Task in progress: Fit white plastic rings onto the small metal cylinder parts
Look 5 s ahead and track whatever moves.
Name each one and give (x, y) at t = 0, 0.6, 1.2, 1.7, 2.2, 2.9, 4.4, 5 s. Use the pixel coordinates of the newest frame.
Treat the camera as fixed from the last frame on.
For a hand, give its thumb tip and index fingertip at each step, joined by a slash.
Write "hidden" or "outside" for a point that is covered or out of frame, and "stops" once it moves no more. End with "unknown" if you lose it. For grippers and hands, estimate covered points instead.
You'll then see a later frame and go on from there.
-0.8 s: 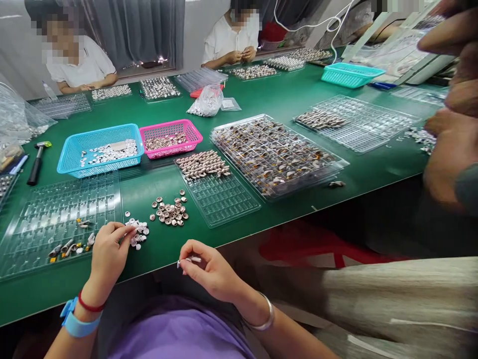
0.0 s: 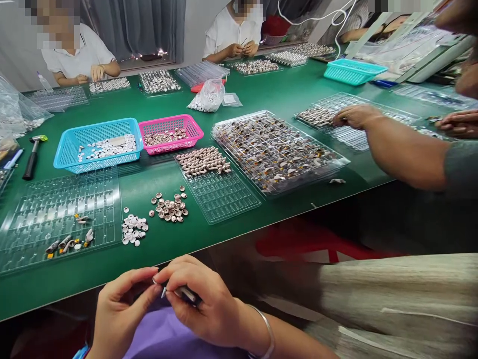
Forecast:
small earbud body with white stem: (170, 290) (172, 278) (173, 278) (167, 280) (178, 263) (188, 242) (174, 266) (173, 280)
small white plastic disc: (155, 280) (162, 279) (164, 280) (161, 282) (173, 264) (181, 242) hidden hidden
round rose-gold cap: hidden hidden hidden hidden hidden hidden (165, 267) (164, 287)
left hand: (158, 289)/(157, 276) (161, 289)/(164, 277) (158, 288)/(162, 277) (155, 293)/(148, 277) (166, 259)/(161, 254) (155, 215)/(155, 214) (164, 276)/(164, 266) (160, 290)/(168, 287)
right hand: (173, 296)/(171, 302) (168, 279)/(172, 285) (169, 281)/(174, 286) (162, 283)/(165, 282) (180, 265)/(178, 270) (183, 242)/(184, 242) (169, 268)/(171, 271) (165, 290)/(170, 285)

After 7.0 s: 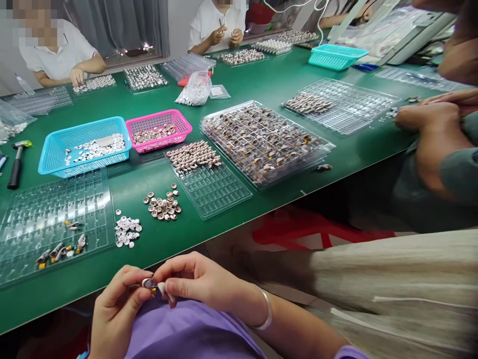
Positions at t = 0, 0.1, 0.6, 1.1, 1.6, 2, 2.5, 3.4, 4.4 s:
small earbud body with white stem: (157, 287) (157, 286) (158, 282) (156, 282) (161, 289) (160, 288) (158, 298) (156, 292) (160, 294)
left hand: (147, 289)/(148, 281) (148, 288)/(147, 275) (156, 288)/(152, 276) (154, 291)/(150, 291) (161, 288)/(151, 298) (165, 287)/(152, 296) (155, 299)/(155, 284) (162, 299)/(156, 292) (160, 303)/(160, 291)
right hand: (165, 290)/(154, 285) (167, 294)/(156, 281) (164, 302)/(153, 279) (162, 301)/(159, 278) (158, 299)/(157, 285) (157, 310)/(159, 287) (161, 311)/(157, 300) (169, 291)/(150, 291) (172, 295)/(158, 297)

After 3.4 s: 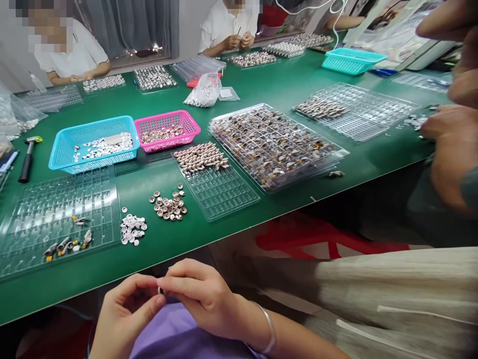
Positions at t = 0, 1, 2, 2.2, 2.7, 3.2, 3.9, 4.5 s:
small earbud body with white stem: (161, 290) (165, 292) (165, 295) (166, 291) (167, 292) (165, 291) (166, 293) (170, 311)
left hand: (167, 297)/(161, 290) (165, 301)/(166, 289) (159, 308)/(166, 296) (159, 308)/(169, 292) (158, 307)/(169, 292) (160, 301)/(168, 292) (159, 304)/(164, 296) (169, 313)/(167, 318)
right hand: (174, 290)/(156, 288) (178, 294)/(164, 295) (179, 295)/(163, 295) (176, 293)/(164, 295) (177, 293)/(168, 302) (168, 296)/(163, 293) (169, 297)/(170, 302) (175, 319)/(173, 317)

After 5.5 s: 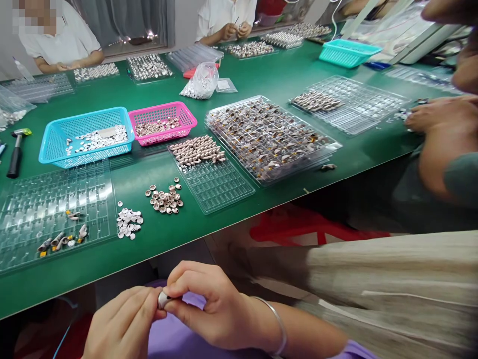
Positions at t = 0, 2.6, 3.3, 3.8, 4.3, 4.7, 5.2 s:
small earbud body with white stem: (165, 300) (204, 186) (212, 154) hidden hidden hidden hidden
small earbud body with white stem: hidden hidden hidden hidden hidden (147, 276) (155, 269)
left hand: (158, 310)/(166, 305) (136, 270)/(137, 253) unknown
right hand: (168, 307)/(168, 307) (206, 189)/(202, 191) (214, 159)/(207, 164) (208, 170)/(203, 171) (189, 216)/(185, 216) (150, 284)/(147, 268) (156, 280)/(152, 271)

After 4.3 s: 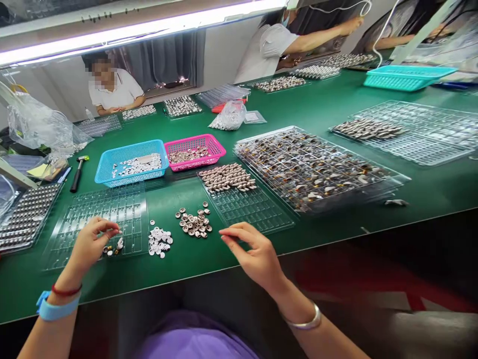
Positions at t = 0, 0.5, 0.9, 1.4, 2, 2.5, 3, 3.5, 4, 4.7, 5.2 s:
small earbud body with white stem: hidden (181, 288) (188, 284) (187, 285) (195, 283) (193, 282) (205, 275) (209, 275) (200, 276) (197, 293) (199, 294)
small white plastic disc: hidden hidden hidden hidden hidden hidden hidden hidden (162, 244) (187, 294) (190, 296)
left hand: (121, 232)/(121, 234) (174, 286)/(181, 283) (183, 289)/(183, 291) (177, 295)/(180, 289) (183, 291)/(186, 291) (179, 286)/(182, 289) (165, 263)/(164, 269) (162, 239)/(162, 240) (162, 250)/(164, 244) (187, 302)/(188, 290) (187, 303)/(191, 294)
right hand: (221, 238)/(217, 237) (185, 295)/(181, 280) (190, 294)/(187, 284) (197, 289)/(188, 286) (192, 285)/(196, 288) (184, 280)/(191, 285) (195, 275)/(203, 280) (200, 278)/(205, 277) (195, 279)/(197, 279) (195, 294)/(200, 300) (193, 297)/(200, 300)

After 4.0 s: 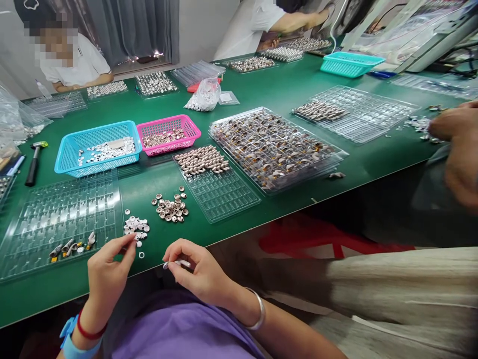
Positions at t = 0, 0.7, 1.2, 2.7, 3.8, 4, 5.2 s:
small earbud body with white stem: (175, 264) (171, 283) (173, 284) (165, 286) (191, 257) (203, 250) (175, 280)
small white plastic disc: (136, 237) (161, 286) (164, 287) (160, 287) (187, 257) (199, 250) hidden
round rose-gold cap: hidden hidden hidden hidden hidden (163, 208) (165, 282)
left hand: (136, 244)/(138, 237) (161, 293)/(162, 282) (162, 294)/(166, 285) (152, 295)/(149, 283) (166, 241)/(169, 243) (163, 211)/(166, 210) (170, 289)/(167, 280)
right hand: (170, 268)/(171, 268) (168, 285)/(173, 290) (167, 288)/(174, 290) (169, 298)/(168, 282) (189, 257)/(193, 262) (201, 247)/(203, 252) (170, 286)/(173, 287)

